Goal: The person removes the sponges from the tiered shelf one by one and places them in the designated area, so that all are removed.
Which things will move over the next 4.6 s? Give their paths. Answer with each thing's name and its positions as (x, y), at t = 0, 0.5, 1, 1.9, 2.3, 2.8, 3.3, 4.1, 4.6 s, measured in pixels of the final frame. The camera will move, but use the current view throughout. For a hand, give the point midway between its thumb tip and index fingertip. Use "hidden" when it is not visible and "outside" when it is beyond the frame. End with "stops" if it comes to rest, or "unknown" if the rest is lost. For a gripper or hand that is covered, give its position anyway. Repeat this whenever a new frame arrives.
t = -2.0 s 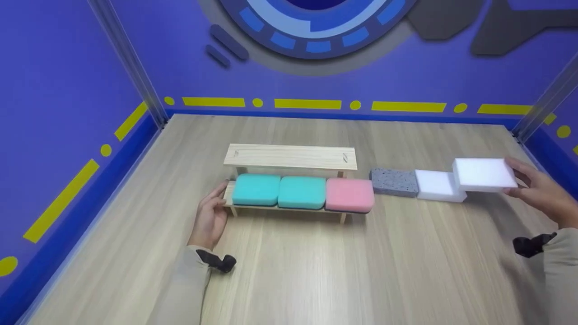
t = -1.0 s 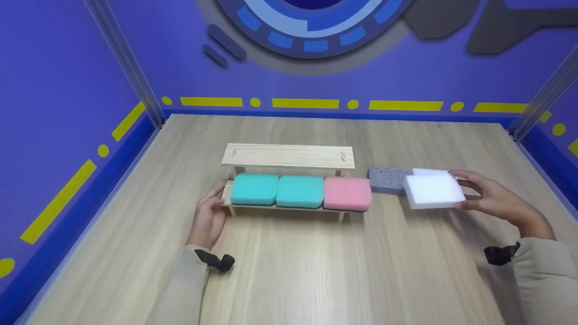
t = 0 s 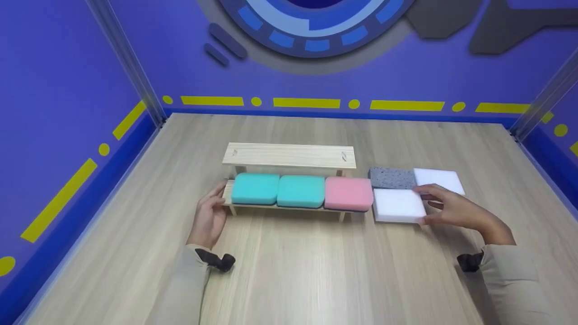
pink sponge: (349, 193) (349, 193) (349, 193) (349, 193) (349, 193) (348, 193) (348, 194) (365, 192) (408, 189)
right hand: (418, 208) (416, 208) (411, 198) (374, 191) (363, 195) (351, 196) (351, 198) (369, 196) (411, 193)

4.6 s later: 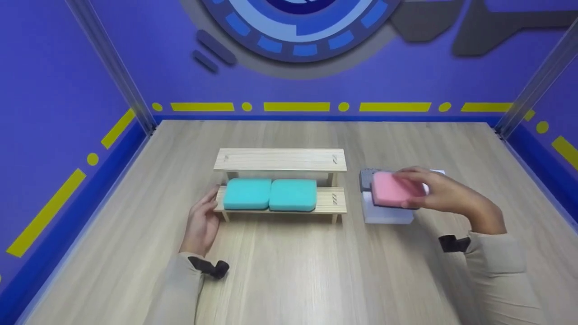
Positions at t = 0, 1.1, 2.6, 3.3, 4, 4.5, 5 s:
pink sponge: (397, 190) (438, 204) (438, 210) stops
right hand: (400, 193) (441, 208) (422, 192) (388, 185) (342, 192) (315, 195) (300, 198)

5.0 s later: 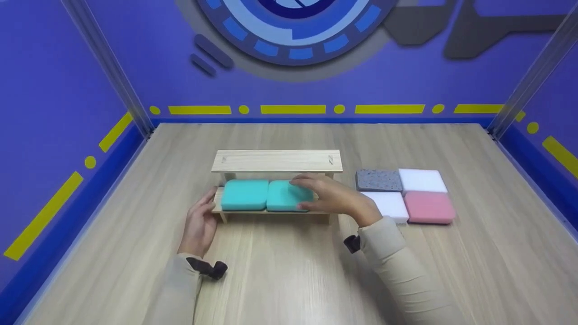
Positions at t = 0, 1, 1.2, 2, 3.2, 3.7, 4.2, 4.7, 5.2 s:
teal sponge: (290, 195) (290, 198) (291, 199) (305, 208) (350, 217) (372, 222) (381, 230) (388, 235) (389, 237)
right hand: (297, 198) (293, 203) (295, 205) (309, 214) (352, 220) (373, 227) (383, 234) (389, 238) (391, 240)

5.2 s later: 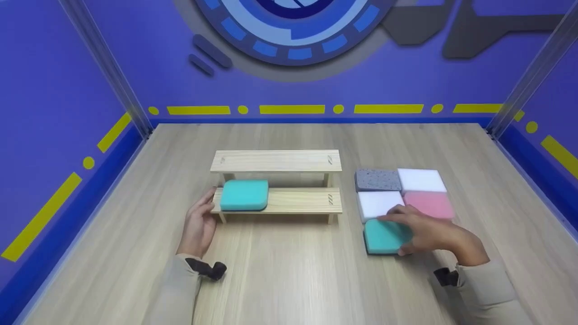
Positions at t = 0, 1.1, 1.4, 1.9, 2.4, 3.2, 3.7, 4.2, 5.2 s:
right hand: (390, 239) (386, 230) (375, 218) (341, 202) (311, 195) (274, 193) (258, 195) (244, 197) (247, 204)

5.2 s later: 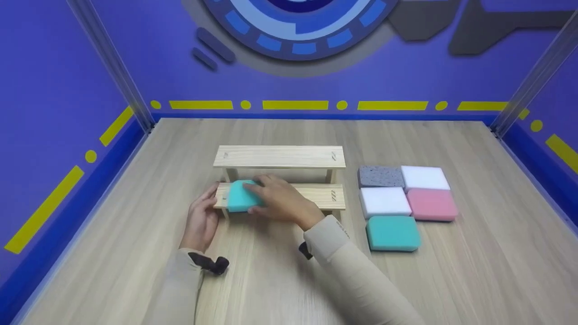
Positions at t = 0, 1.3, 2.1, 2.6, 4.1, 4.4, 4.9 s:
teal sponge: (249, 196) (267, 208) (288, 213) (309, 208) (382, 208) (397, 210) (420, 214)
right hand: (250, 199) (270, 213) (290, 218) (310, 213) (382, 213) (396, 215) (421, 217)

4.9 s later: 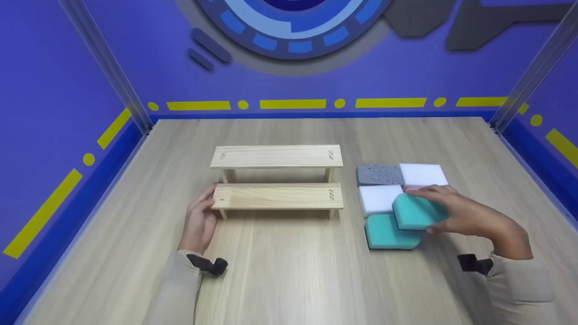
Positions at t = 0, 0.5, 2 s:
teal sponge: (419, 211) (435, 217) (444, 231)
right hand: (419, 215) (437, 220) (445, 235)

